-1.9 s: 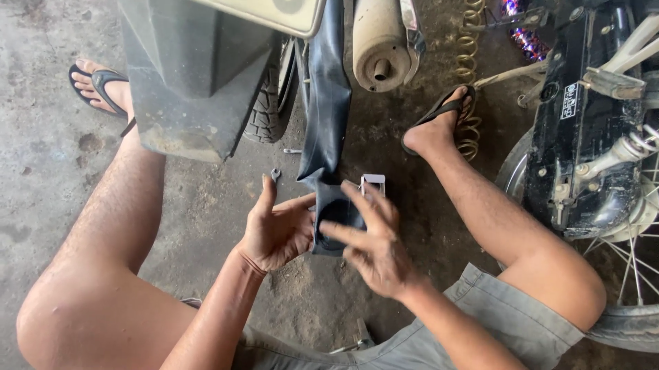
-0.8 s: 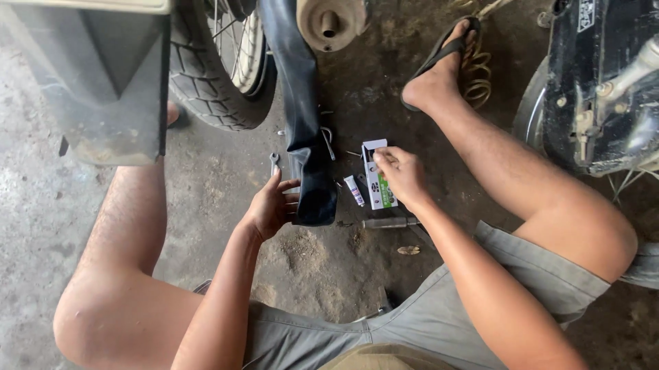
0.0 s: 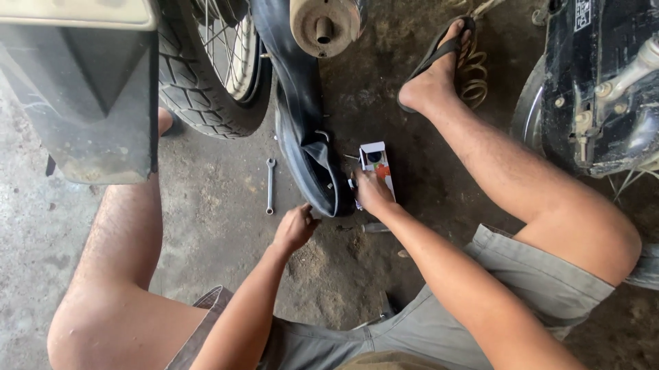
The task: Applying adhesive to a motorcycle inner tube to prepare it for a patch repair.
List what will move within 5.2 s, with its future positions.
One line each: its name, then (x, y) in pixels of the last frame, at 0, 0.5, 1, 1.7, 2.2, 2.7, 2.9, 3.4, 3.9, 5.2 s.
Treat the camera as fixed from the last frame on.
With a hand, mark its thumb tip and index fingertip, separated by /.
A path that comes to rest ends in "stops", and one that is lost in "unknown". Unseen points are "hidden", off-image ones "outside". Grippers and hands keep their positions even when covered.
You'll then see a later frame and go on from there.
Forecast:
small white glue tube: (352, 183) (349, 182) (384, 168) (382, 185) (375, 194) (372, 198) (369, 198) (368, 198) (366, 202) (412, 160)
left hand: (318, 224)/(316, 216) (324, 201)/(321, 196) (327, 193)/(325, 190) (327, 191)/(332, 188) (338, 186)/(344, 191) (346, 190)/(342, 182) (345, 193)/(342, 182) (347, 191)/(340, 178) (341, 193)/(330, 177) (412, 223)/(416, 213)
right hand: (361, 190)/(357, 179) (354, 186)/(351, 176) (381, 162)/(391, 149) (394, 183)/(397, 170) (376, 202)/(386, 182) (379, 196)/(371, 196) (385, 190)/(370, 191) (385, 195)/(369, 189) (377, 204)/(366, 190) (406, 168)/(408, 148)

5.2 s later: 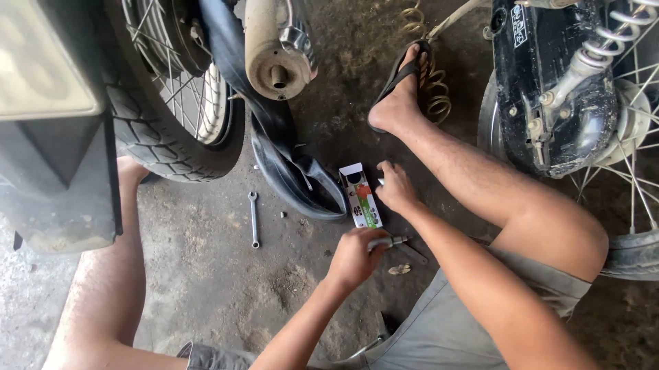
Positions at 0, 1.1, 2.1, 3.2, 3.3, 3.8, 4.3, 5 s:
small white glue tube: (381, 182) hidden hidden (393, 207) (393, 215) (367, 196) stops
white, green and red patch box: (361, 199) (377, 155) (399, 187) (394, 212) (393, 217) (384, 210) stops
foil strip of round black patches: hidden hidden (370, 187) (351, 194) (345, 198) (314, 257) (278, 257) (295, 239)
dark flat hacksaw blade: (404, 247) (404, 247) (404, 247) (404, 247) (404, 247) (404, 247) (356, 231) (297, 267)
left hand: (387, 244)/(390, 234) (367, 150)/(369, 143) (363, 201)/(358, 192) (339, 220)/(342, 218) (333, 223)/(334, 221) (330, 270)/(320, 268) (288, 251)/(292, 259) (290, 243)/(297, 231)
right hand: (380, 188)/(379, 168) (411, 86)/(417, 54) (427, 209)/(405, 161) (374, 176)/(375, 169) (377, 191)/(376, 188) (364, 241)/(369, 237) (361, 240)/(369, 228) (337, 256)/(323, 243)

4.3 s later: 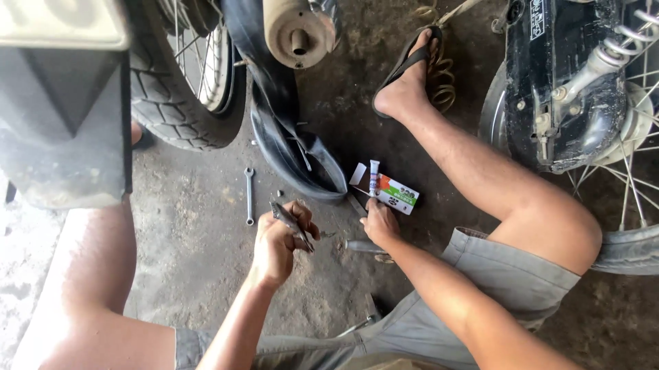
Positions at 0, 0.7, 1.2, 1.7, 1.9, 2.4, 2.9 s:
foil strip of round black patches: (292, 226) (308, 211) (313, 234) (317, 219) (314, 216) (313, 222) (231, 246)
dark flat hacksaw blade: (361, 210) (247, 269) (229, 316) (234, 302) hidden hidden (429, 147)
left hand: (303, 221)/(306, 230) (304, 214)/(309, 202) (306, 233)/(317, 220) (326, 210)/(320, 220) (330, 211)/(320, 225) (329, 218)/(320, 251) (237, 239)/(221, 267)
right hand: (361, 221)/(369, 210) (351, 229)/(336, 217) (347, 234)/(333, 222) (332, 227)/(329, 206) (328, 226)/(325, 205) (339, 226)/(345, 208) (430, 154)/(434, 153)

